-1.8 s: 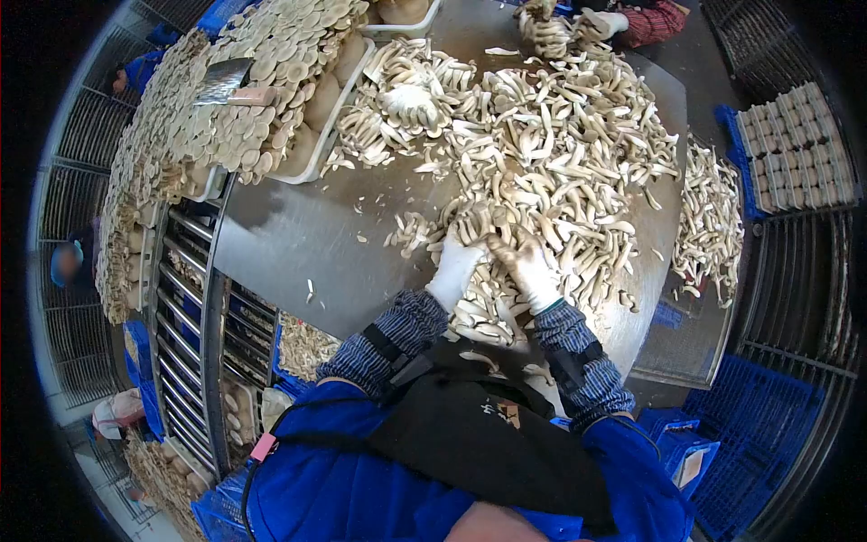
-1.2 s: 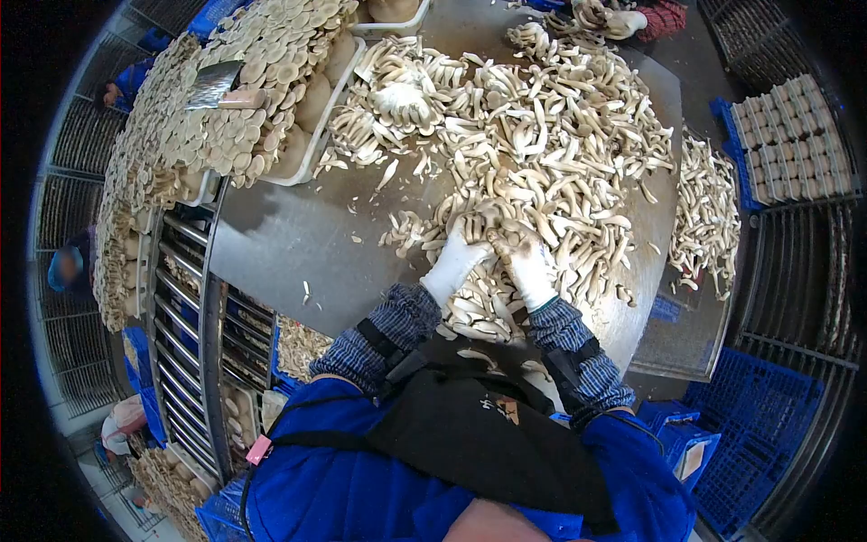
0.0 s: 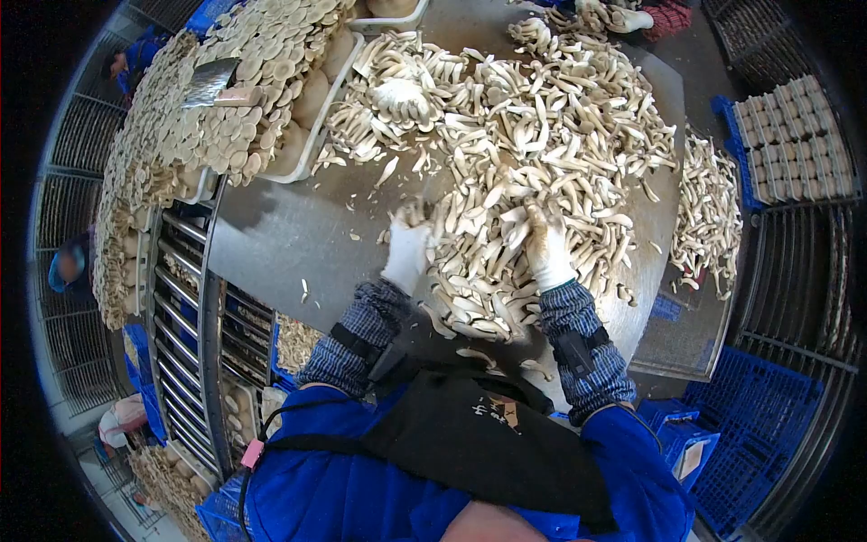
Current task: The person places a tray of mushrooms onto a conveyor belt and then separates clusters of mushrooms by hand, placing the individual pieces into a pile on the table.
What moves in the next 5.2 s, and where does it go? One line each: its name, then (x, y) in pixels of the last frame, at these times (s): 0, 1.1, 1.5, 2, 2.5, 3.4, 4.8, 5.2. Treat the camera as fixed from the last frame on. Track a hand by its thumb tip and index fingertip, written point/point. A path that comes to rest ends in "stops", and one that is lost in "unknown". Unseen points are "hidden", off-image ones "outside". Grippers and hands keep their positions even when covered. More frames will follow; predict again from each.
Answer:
small tan mushroom cluster: (412, 214) (437, 210) hidden hidden hidden hidden hidden hidden
long-stemmed mushroom cluster: hidden hidden hidden hidden hidden hidden (511, 207) (493, 221)
left hand: (433, 220)/(423, 200) (437, 226)/(440, 203) (388, 196)/(391, 196) (369, 206)/(360, 192) (428, 205)/(425, 189) (522, 192)/(527, 157) (485, 211)/(503, 195) (494, 230)/(501, 221)
right hand: (529, 207)/(533, 191) (454, 214)/(453, 212) (476, 198)/(488, 185) (438, 193)/(439, 176) (492, 161)/(499, 154) (530, 194)/(535, 168) (561, 277)/(571, 258) (508, 239)/(519, 223)

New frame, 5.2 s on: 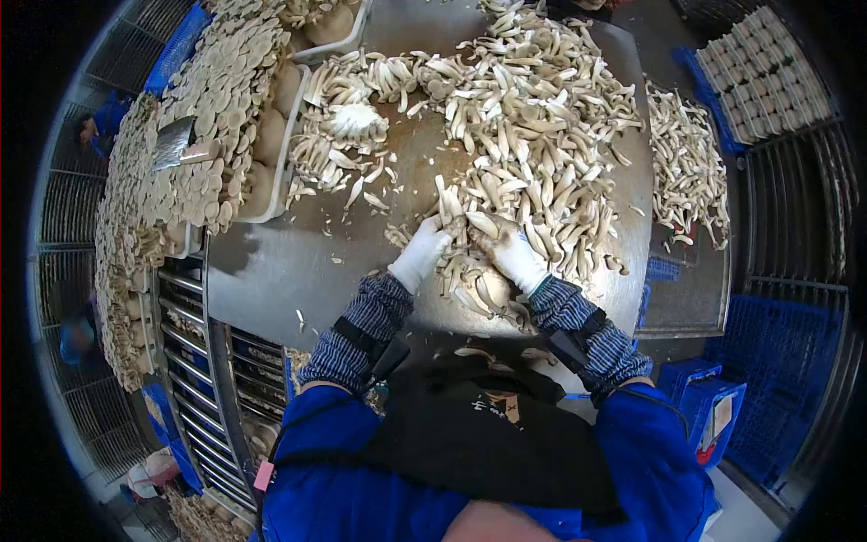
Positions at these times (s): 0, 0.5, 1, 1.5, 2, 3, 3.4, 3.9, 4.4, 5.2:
long-stemmed mushroom cluster: (461, 220) (406, 224) (413, 228) (428, 217) (448, 219) (455, 213) hidden hidden hidden hidden
cream-stemmed mushroom cluster: (316, 154) (316, 154) (316, 154) (316, 154) (316, 154) (316, 154) (316, 154) (316, 154) (330, 165) (441, 228)
left hand: (461, 228)/(468, 218) (415, 232)/(413, 211) (429, 236)/(416, 202) (429, 221)/(428, 201) (454, 223)/(455, 208) (460, 225)/(466, 208) (413, 242)/(388, 209) (435, 165)/(420, 140) (334, 164)/(312, 136) (443, 253)/(446, 231)
right hand: (479, 234)/(488, 216) (496, 228)/(501, 225) (513, 242)/(511, 238) (492, 225)/(492, 213) (484, 231)/(481, 225) (468, 223)/(469, 204) (477, 259)/(491, 218) (472, 207)/(467, 186) (433, 314)/(411, 298) (451, 242)/(450, 220)

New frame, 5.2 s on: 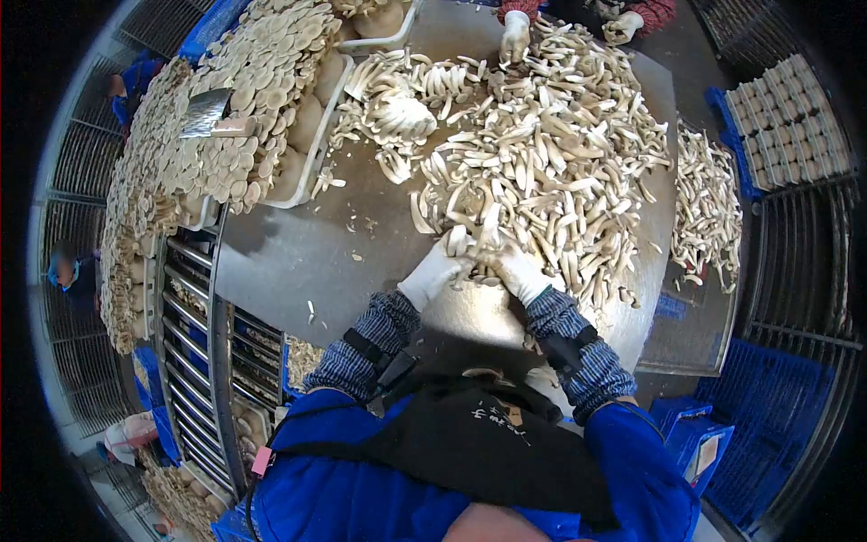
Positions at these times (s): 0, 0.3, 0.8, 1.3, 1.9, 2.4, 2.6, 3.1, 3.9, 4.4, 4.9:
cream-stemmed mushroom cluster: (471, 241) (436, 238) (410, 231) (412, 226) hidden hidden hidden hidden hidden hidden hidden
left hand: (471, 267)/(476, 246) (455, 248)/(454, 240) (431, 241)/(431, 239) (426, 227)/(416, 213) (417, 232)/(409, 214) (395, 182)/(374, 174) (408, 173)/(379, 159) (445, 207)/(447, 204) (429, 187)/(444, 161) (463, 185)/(462, 160) (422, 139)/(449, 111)
right hand: (478, 256)/(479, 234) (510, 233)/(512, 239) (519, 236)/(517, 234) (517, 253)/(518, 228) (478, 262)/(473, 245) (479, 262)/(476, 240) (483, 256)/(494, 243) (458, 224)/(462, 209) (505, 220)/(509, 203) (487, 251)/(494, 239) (528, 264)/(530, 247)

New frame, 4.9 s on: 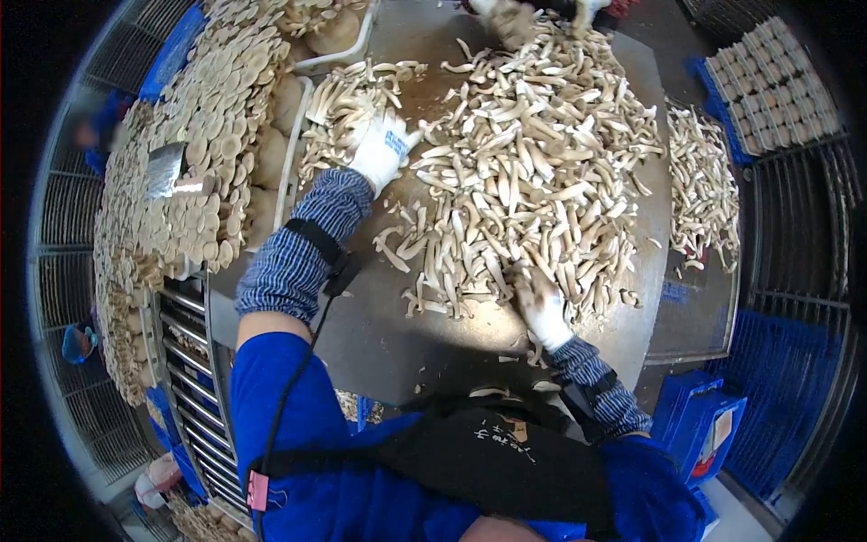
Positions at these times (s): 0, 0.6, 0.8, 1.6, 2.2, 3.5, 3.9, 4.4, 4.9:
large white-based mushroom cluster: (370, 131) (338, 159) (327, 179) (447, 277) (461, 281) (403, 262) hidden hidden hidden
left hand: (394, 165)/(419, 128) (326, 173)/(311, 145) (310, 191)/(305, 172) (427, 269)/(442, 258) (450, 283)/(453, 259) (424, 273)/(420, 254) (380, 208)/(363, 192) (422, 220)/(431, 215) (419, 223)/(423, 221)
right hand: (523, 285)/(523, 267) (642, 382)/(653, 382) (631, 346)/(646, 334) (462, 268)/(457, 258) (472, 274)/(469, 263) (499, 245)/(487, 243) (473, 275)/(475, 251) (439, 231)/(439, 213) (475, 220)/(464, 224)

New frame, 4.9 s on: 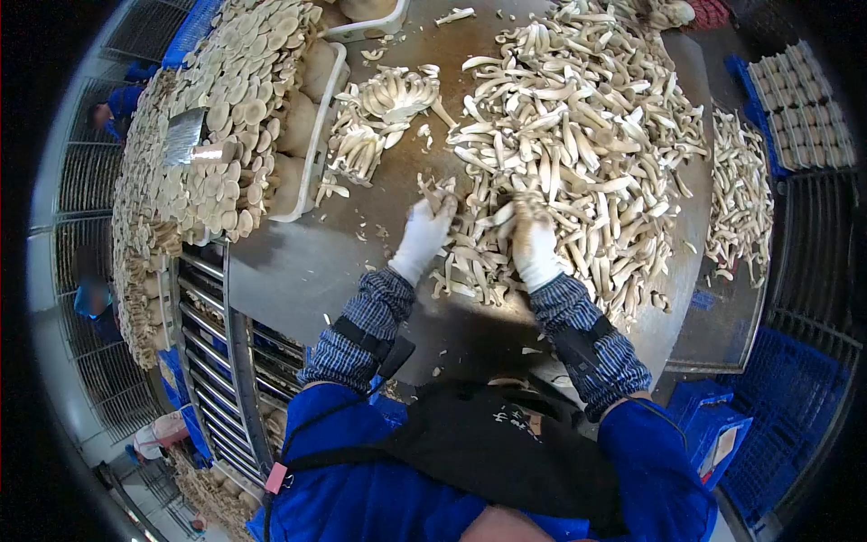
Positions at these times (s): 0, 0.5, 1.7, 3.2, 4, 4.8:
beige mushroom clump: (355, 152) (384, 178) (491, 279) (466, 262) (473, 247) (449, 230)
left hand: (455, 202)/(459, 200) (385, 190)/(375, 159) (484, 278)/(492, 255) (486, 278)/(459, 231) (471, 253)/(479, 235) (476, 249)/(459, 222)
right hand: (514, 204)/(502, 207) (474, 277)/(483, 236) (510, 316)/(523, 259) (515, 302)/(507, 288) (496, 273)/(500, 255) (524, 268)/(513, 245)

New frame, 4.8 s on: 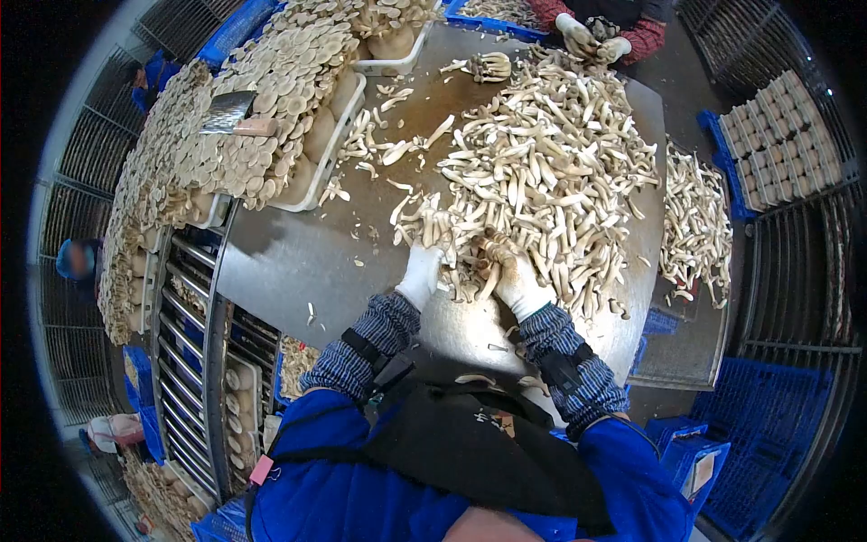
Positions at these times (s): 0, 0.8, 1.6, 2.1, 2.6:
left hand: (453, 239)/(441, 221) (458, 240)/(466, 239) (409, 221)/(381, 193) (370, 148)/(344, 138) (422, 119)/(411, 99)
right hand: (491, 248)/(483, 233) (483, 238)/(475, 236) (481, 224)/(492, 205) (412, 305)/(396, 283) (444, 138)/(442, 125)

